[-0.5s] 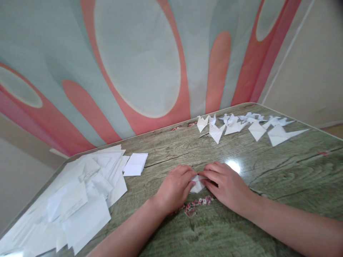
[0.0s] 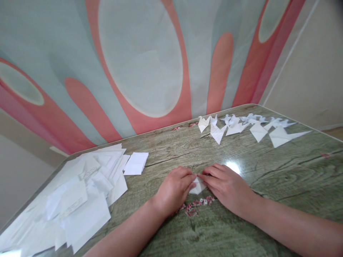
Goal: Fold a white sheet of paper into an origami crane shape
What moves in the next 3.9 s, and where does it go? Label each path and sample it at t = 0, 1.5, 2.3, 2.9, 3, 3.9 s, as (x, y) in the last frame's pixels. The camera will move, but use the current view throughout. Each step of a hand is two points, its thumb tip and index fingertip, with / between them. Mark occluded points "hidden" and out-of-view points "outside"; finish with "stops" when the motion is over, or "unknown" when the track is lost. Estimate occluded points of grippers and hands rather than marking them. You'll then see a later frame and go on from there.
left hand: (196, 185)/(199, 179) (193, 203)/(198, 186) (195, 223)/(188, 194) (218, 235)/(213, 191) (212, 231)/(201, 188) (185, 202)/(182, 199)
right hand: (205, 182)/(199, 179) (213, 196)/(198, 187) (212, 215)/(199, 189) (208, 216)/(198, 192) (210, 215)/(197, 189) (218, 190)/(215, 182)

